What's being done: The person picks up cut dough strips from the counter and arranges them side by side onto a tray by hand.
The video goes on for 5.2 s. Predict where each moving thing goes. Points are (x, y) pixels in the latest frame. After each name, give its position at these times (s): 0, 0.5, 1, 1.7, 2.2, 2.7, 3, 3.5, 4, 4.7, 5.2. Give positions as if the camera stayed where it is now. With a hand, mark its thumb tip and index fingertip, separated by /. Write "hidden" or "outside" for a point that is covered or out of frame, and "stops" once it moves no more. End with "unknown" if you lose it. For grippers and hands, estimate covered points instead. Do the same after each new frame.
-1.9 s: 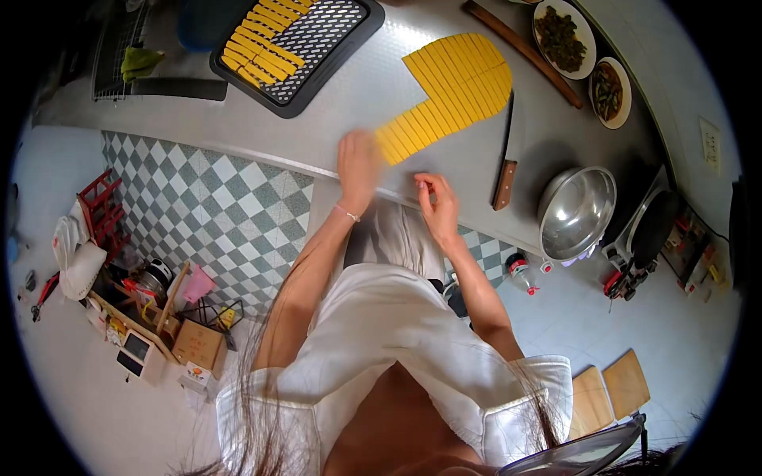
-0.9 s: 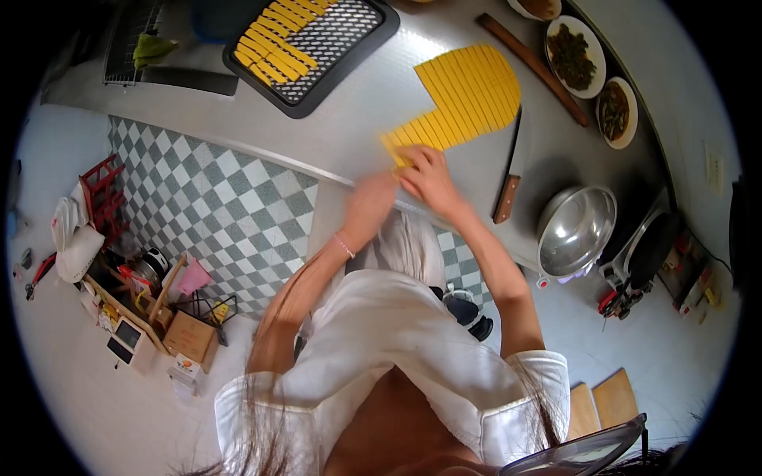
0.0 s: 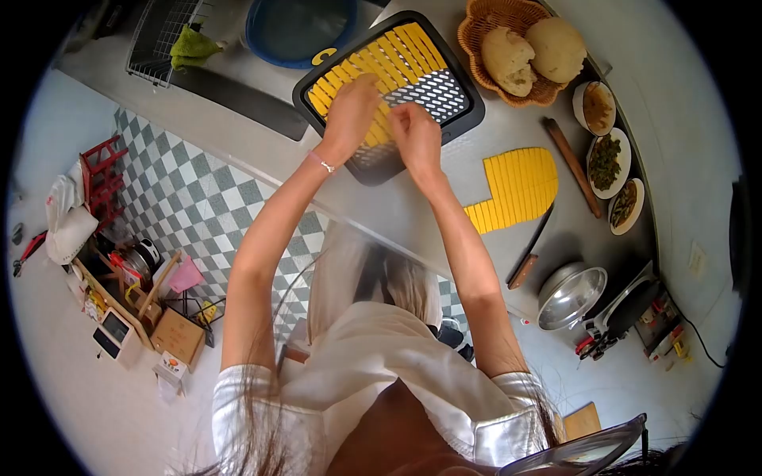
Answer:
yellow dough strip: (383, 107) (385, 109) (382, 107) (394, 121) stops
yellow dough strip: (450, 230) (450, 230) (450, 230) (450, 230) (450, 230) (450, 230) (452, 231) (455, 271) (407, 134) (397, 108) (397, 107)
left hand: (375, 98)/(375, 82) (378, 101)/(378, 88) (371, 108)/(373, 97) (377, 128)/(387, 114) (425, 217)/(434, 200) (439, 228)/(439, 221) (442, 240)/(444, 237) (452, 280)/(456, 273) (396, 124)/(394, 119) (388, 99)/(387, 88) (385, 99)/(384, 92)
right hand: (392, 117)/(396, 115) (392, 120)/(397, 116) (392, 119)/(395, 114) (400, 134)/(403, 122) (469, 238)/(468, 233) (474, 261)/(474, 255) (468, 252)/(471, 241) (459, 269)/(457, 261) (418, 145)/(418, 136) (406, 118)/(409, 113) (406, 122)/(409, 112)

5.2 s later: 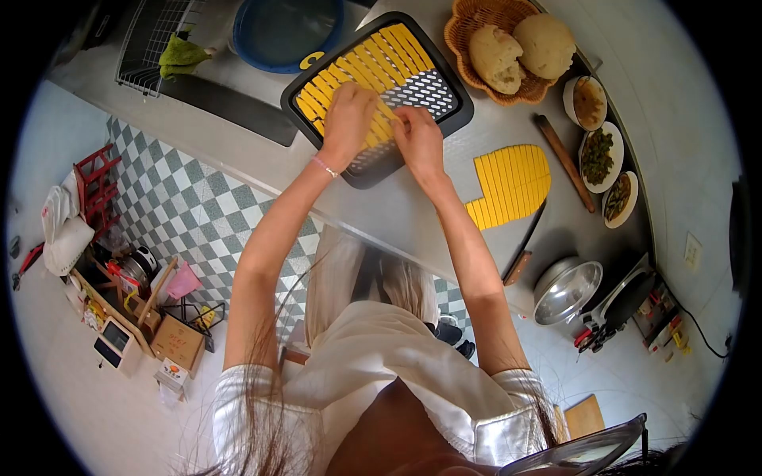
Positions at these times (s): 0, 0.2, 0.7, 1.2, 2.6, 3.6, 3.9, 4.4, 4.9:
yellow dough strip: (385, 109) (387, 112) (393, 122) (394, 122) (389, 116) stops
yellow dough strip: (447, 226) (447, 226) (447, 226) (447, 226) (447, 226) (451, 223) (450, 262) (401, 119) (391, 104)
left hand: (373, 102)/(371, 95) (371, 105)/(373, 96) (375, 119)/(387, 109) (378, 120)/(388, 110) (425, 221)/(431, 206) (442, 257)/(446, 252) (446, 269)/(449, 262) (392, 114)/(390, 106) (384, 96)/(382, 89)
right hand: (394, 124)/(397, 114) (394, 130)/(397, 115) (396, 134)/(398, 118) (395, 137)/(399, 120) (473, 262)/(475, 254) (455, 246)/(451, 233) (454, 267)/(452, 256) (406, 124)/(411, 122) (395, 108)/(399, 107)

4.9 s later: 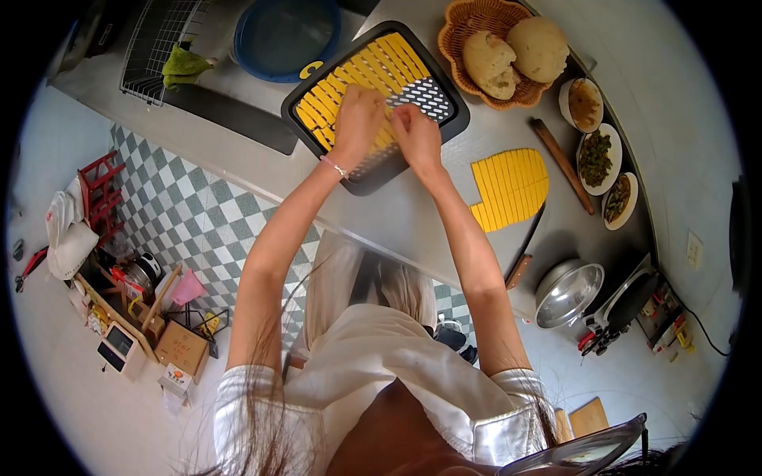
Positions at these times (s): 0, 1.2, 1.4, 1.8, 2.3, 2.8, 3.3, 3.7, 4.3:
yellow dough strip: (388, 112) (389, 116) (393, 120) (400, 126) stops
left hand: (381, 104)/(379, 98) (373, 127)/(387, 112) (374, 128)/(392, 111) (375, 132)/(394, 112) (381, 136)/(400, 121) (391, 154)/(412, 138) (445, 232)/(447, 218) (449, 240)/(453, 232) (447, 252)/(452, 247)
right hand: (392, 115)/(396, 115) (396, 118)/(403, 115) (397, 127)/(405, 119) (395, 134)/(400, 118) (408, 139)/(411, 126) (479, 179)/(475, 171) (484, 258)/(480, 252) (478, 247)/(478, 234) (464, 243)/(459, 232)

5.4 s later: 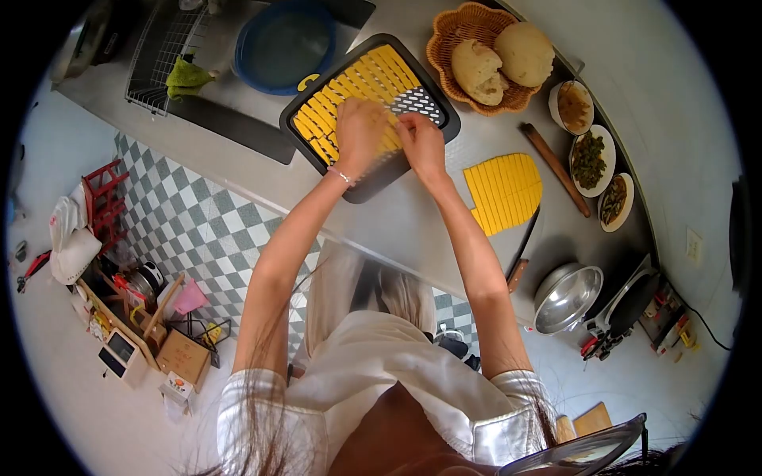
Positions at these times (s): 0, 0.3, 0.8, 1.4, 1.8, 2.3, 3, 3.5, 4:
yellow dough strip: (392, 120) (391, 119) (391, 120) (399, 126) (402, 132) (407, 139) (402, 130) stops
yellow dough strip: (455, 232) (455, 232) (455, 232) (455, 232) (455, 232) (455, 232) (455, 232) (459, 231) (465, 269)
left hand: (383, 115)/(379, 110) (382, 113)/(378, 108) (381, 112)/(378, 107) (382, 133)/(395, 119) (383, 134)/(396, 118) (383, 144)/(402, 128) (449, 233)/(450, 219) (445, 239)/(449, 235) (463, 283)/(468, 276)
right hand: (398, 125)/(401, 121) (396, 124)/(399, 120) (398, 125)/(401, 121) (402, 132)/(405, 123) (408, 144)/(410, 128) (436, 166)/(440, 156) (482, 265)/(481, 260) (476, 250)/(475, 239) (468, 274)/(467, 265)

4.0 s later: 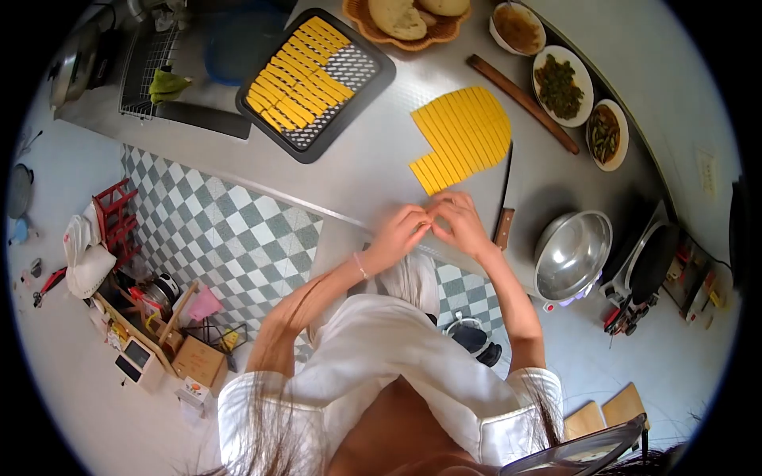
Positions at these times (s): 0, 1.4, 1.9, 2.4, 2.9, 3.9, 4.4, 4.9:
yellow dough strip: (430, 218) (339, 76) (340, 76) (347, 82) (355, 85) (344, 79) stops
left hand: (424, 230)/(427, 220) (326, 65)/(325, 62) (326, 72)/(332, 62) (325, 84)/(336, 68) (340, 95)/(356, 80) (414, 177)/(415, 163) (414, 178)/(415, 168) (420, 198)/(425, 187)
right hand: (434, 223)/(431, 212) (339, 73)/(343, 74) (341, 71)/(344, 72) (355, 76)/(357, 70) (401, 99)/(399, 94) (460, 212)/(455, 207) (456, 188)/(452, 183) (436, 193)/(428, 179)

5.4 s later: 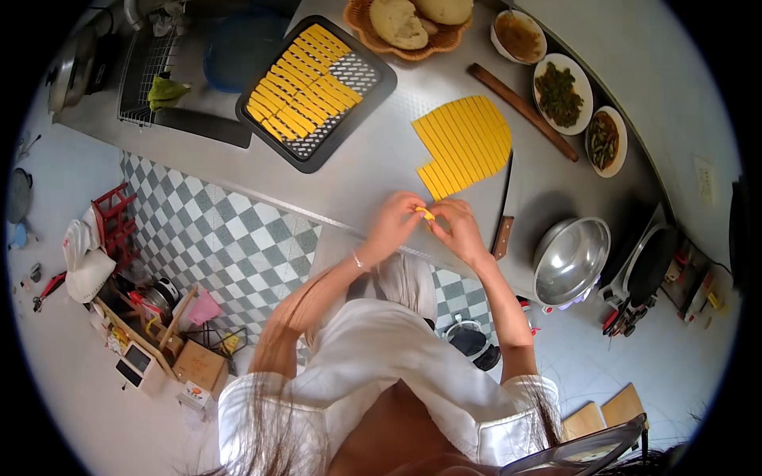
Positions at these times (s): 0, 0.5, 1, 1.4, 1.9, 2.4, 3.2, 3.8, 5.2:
yellow dough strip: (425, 213) (351, 84) (346, 81) (346, 79) (343, 78) (356, 85) stops
yellow dough strip: (430, 184) (430, 184) (430, 184) (430, 184) (430, 184) (430, 184) (430, 184) (430, 184) (383, 141)
left hand: (421, 214)/(423, 203) (335, 74)/(336, 62) (334, 70)/(337, 57) (331, 70)/(337, 61) (320, 76)/(331, 66) (337, 85)/(348, 73) (404, 180)/(408, 163) (426, 182)/(424, 175) (369, 143)/(372, 133)
right hand: (433, 220)/(430, 211) (356, 84)/(355, 79) (353, 77)/(354, 76) (352, 77)/(353, 76) (354, 77)/(354, 75) (363, 76)/(362, 73) (452, 205)/(448, 201) (457, 212)/(455, 204) (394, 144)/(392, 137)

